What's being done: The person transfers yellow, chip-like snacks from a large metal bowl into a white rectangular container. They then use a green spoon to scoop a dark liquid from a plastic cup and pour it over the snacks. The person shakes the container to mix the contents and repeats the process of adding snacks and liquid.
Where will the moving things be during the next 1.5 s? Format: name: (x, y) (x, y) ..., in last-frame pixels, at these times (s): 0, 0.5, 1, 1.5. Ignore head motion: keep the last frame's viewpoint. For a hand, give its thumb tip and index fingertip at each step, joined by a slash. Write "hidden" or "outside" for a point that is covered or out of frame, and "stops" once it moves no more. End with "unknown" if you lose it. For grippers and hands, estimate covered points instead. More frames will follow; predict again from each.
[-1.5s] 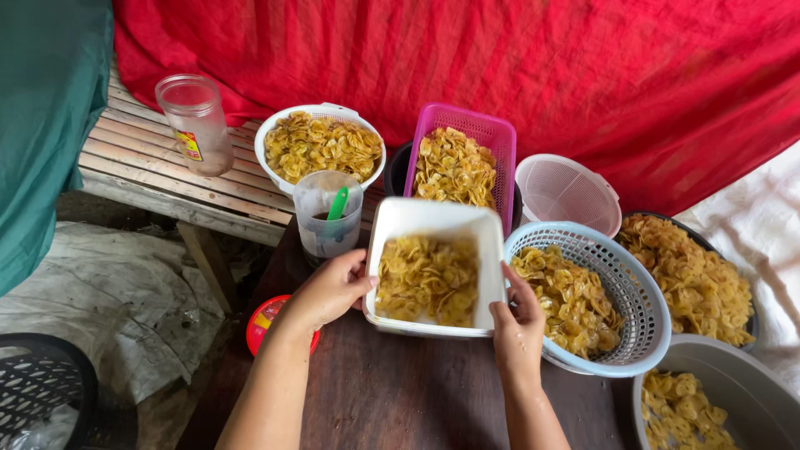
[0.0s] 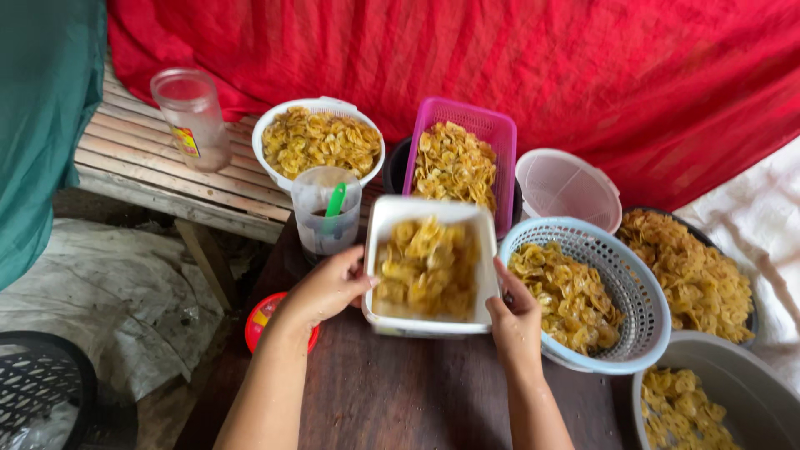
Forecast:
white rectangular container of chips: (431, 266) (431, 260) (437, 255) (443, 255)
left hand: (379, 280)/(382, 255) (375, 270)/(382, 250) (375, 264)/(375, 239) (376, 260)/(376, 238)

